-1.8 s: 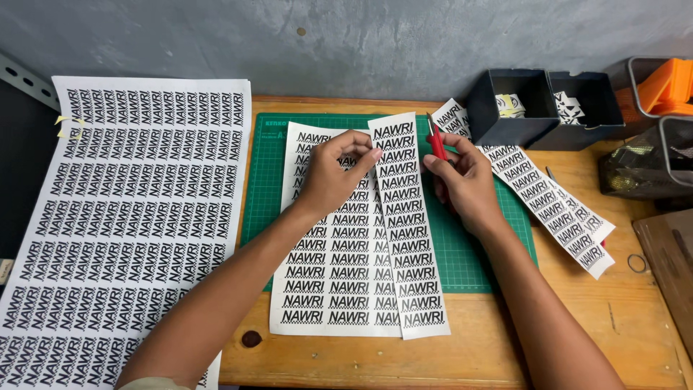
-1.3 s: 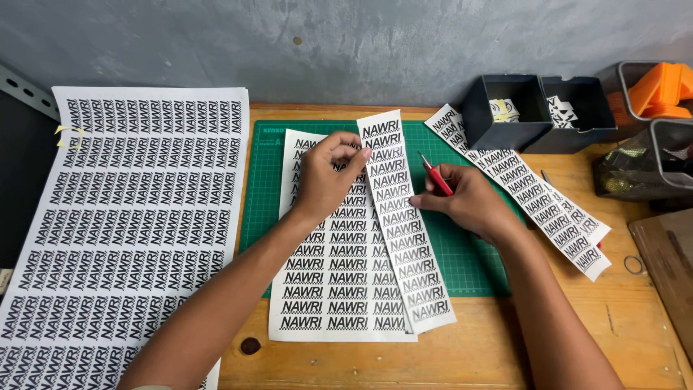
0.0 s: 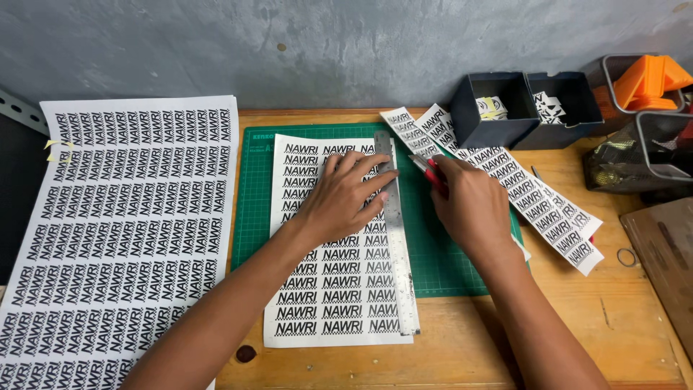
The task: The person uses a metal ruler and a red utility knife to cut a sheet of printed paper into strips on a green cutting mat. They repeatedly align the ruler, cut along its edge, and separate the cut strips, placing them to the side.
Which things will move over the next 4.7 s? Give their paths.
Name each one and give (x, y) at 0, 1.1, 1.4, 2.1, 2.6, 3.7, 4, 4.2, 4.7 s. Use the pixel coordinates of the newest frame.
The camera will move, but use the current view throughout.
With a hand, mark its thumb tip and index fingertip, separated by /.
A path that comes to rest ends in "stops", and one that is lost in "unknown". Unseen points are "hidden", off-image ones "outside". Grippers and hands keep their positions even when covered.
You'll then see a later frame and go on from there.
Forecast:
red utility knife: (430, 172) (432, 185) (435, 180) (446, 168) (415, 163) (436, 178) (426, 188) (416, 199) (412, 195)
metal ruler: (396, 232) (421, 242) (413, 250) (404, 258) (406, 259) (432, 247) (416, 250) (399, 247) (384, 244)
three-column printed sheet: (337, 238) (364, 248) (354, 254) (345, 256) (341, 257) (374, 258) (379, 257) (379, 255) (374, 250)
left hand: (385, 193)/(395, 176) (395, 252)/(400, 182) (384, 263)/(397, 187) (369, 271)/(394, 193) (366, 275)/(396, 195) (407, 259)/(401, 182) (408, 245)/(388, 180) (402, 246)/(382, 174) (392, 263)/(374, 172)
right hand: (439, 194)/(437, 166) (417, 207)/(438, 189) (423, 200)/(440, 186) (437, 181)/(443, 169) (420, 179)/(421, 162) (426, 194)/(435, 184) (416, 212)/(430, 191) (405, 217)/(421, 192) (400, 210)/(413, 176)

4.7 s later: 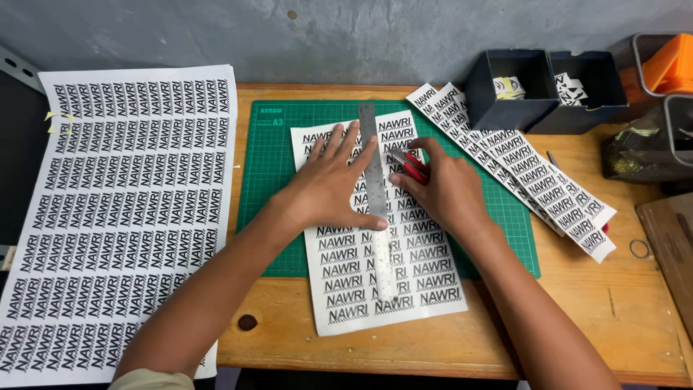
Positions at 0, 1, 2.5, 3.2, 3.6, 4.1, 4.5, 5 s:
red utility knife: (410, 165) (405, 156) (403, 152) (402, 152) (402, 152) (404, 154) (407, 160) (408, 161)
metal ruler: (378, 204) (380, 190) (381, 186) (382, 200) stops
three-column printed sheet: (371, 219) (366, 202) (366, 196) stops
left hand: (389, 231)/(372, 141) (391, 220)/(377, 129) (391, 214)/(379, 124) (390, 223)/(383, 142) stops
right hand: (397, 180)/(412, 145) (396, 172)/(405, 138) (396, 164)/(402, 138) (395, 164)/(402, 138) (396, 165)/(402, 138) (395, 167)/(402, 138) (390, 191)/(400, 137) (389, 191)/(399, 136)

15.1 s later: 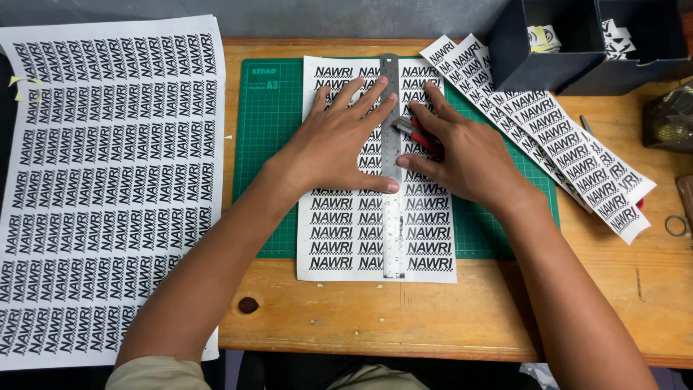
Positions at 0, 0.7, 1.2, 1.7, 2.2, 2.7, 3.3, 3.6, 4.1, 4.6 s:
red utility knife: (417, 135) (415, 135) (417, 135) (418, 135) (418, 134) (419, 134) (418, 133) (443, 95) (413, 74) (411, 75)
left hand: (395, 194)/(392, 101) (394, 194)/(391, 106) (399, 196)/(396, 112) (399, 198)/(395, 112) (401, 198)/(397, 108) (400, 180)/(397, 107) (398, 185)/(395, 112) (397, 171)/(393, 114) (400, 176)/(394, 107) (405, 177)/(402, 98)
right hand: (400, 163)/(412, 106) (400, 165)/(412, 106) (402, 163)/(412, 105) (409, 168)/(413, 104) (409, 165)/(414, 105) (409, 166)/(413, 104) (401, 170)/(414, 103) (443, 128)/(444, 82) (417, 95)/(415, 68) (416, 90)/(410, 69)

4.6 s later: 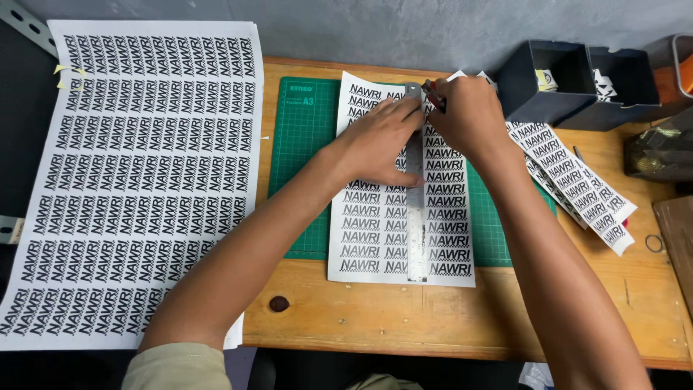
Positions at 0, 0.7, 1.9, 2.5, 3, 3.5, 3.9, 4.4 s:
red utility knife: (435, 99) (435, 109) (438, 178) (432, 177) (433, 181) (430, 175) (430, 202) (434, 235)
left hand: (430, 187)/(430, 117) (432, 187)/(428, 115) (424, 188)/(423, 124) (422, 183)/(415, 156) (419, 235)/(421, 162) (417, 235)/(422, 160) (418, 234)/(426, 155) (421, 237)/(429, 153)
right hand: (439, 112)/(435, 93) (443, 125)/(437, 108) (446, 203)/(436, 164) (444, 208)/(442, 172) (446, 208)/(440, 174) (444, 211)/(440, 176) (444, 237)/(437, 197) (445, 268)/(438, 223)

